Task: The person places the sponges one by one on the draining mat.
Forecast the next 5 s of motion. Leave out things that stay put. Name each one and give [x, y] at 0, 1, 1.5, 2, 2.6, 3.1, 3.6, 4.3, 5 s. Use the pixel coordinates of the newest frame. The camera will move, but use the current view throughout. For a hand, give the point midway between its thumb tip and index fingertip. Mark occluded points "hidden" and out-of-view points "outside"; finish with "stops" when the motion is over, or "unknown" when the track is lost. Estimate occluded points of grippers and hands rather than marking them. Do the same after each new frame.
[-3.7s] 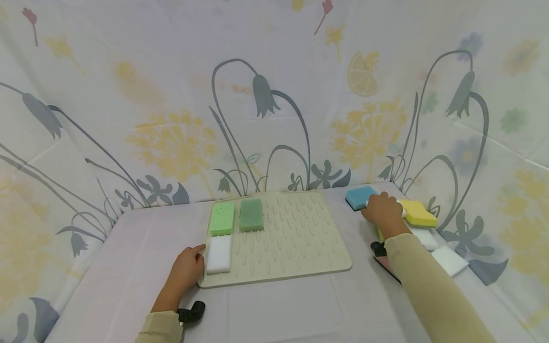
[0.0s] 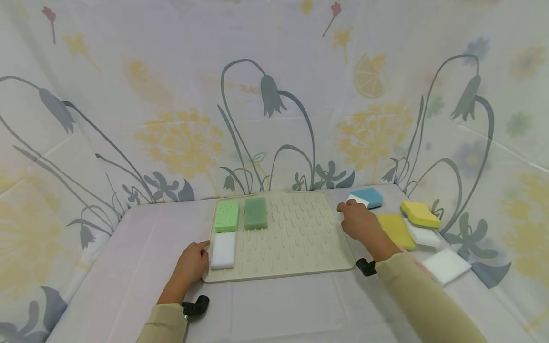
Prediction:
white sponge: [355, 207] [326, 214] [308, 221] [293, 224] [277, 229] [268, 231] [259, 235] [255, 238] [255, 239]
right hand: [343, 214] [316, 227] [299, 235] [287, 240] [273, 245] [264, 248] [255, 253] [250, 254] [250, 255]

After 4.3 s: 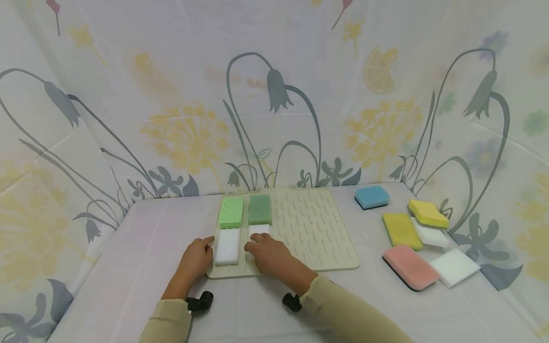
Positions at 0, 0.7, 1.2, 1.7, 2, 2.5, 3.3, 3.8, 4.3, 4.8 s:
right hand: [254, 251] [254, 252] [256, 253] [268, 250] [277, 248] [300, 244] [335, 230] [357, 228] [375, 228] [385, 227]

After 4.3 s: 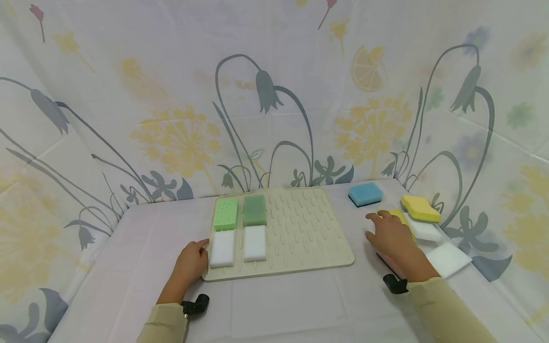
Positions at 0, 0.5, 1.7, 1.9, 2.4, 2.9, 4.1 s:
dark yellow scouring sponge: [397, 220] [394, 223] [393, 223] [393, 223] [387, 220] [373, 216] [340, 208]
right hand: [368, 225] [379, 224] [385, 227] [384, 226] [382, 223] [371, 218] [340, 208]

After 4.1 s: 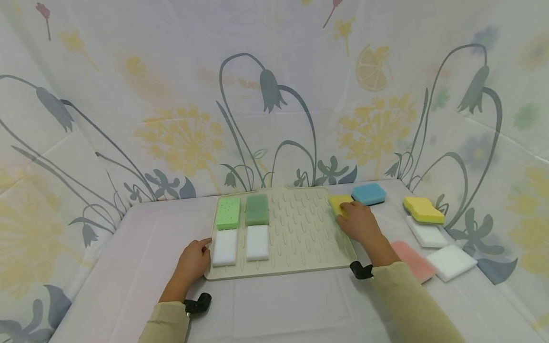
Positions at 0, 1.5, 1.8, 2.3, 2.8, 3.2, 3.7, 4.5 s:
dark yellow scouring sponge: [344, 209] [307, 204] [299, 203] [291, 203] [285, 204] stops
right hand: [343, 209] [306, 205] [299, 205] [290, 205] [284, 205] [281, 206] [278, 207] [277, 208]

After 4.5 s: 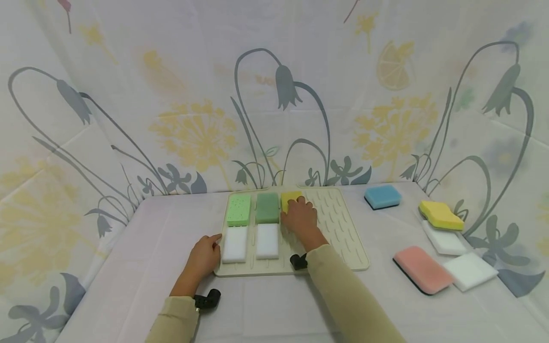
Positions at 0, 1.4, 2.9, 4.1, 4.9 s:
right hand: [288, 207] [321, 194] [358, 190] [368, 196] [364, 200]

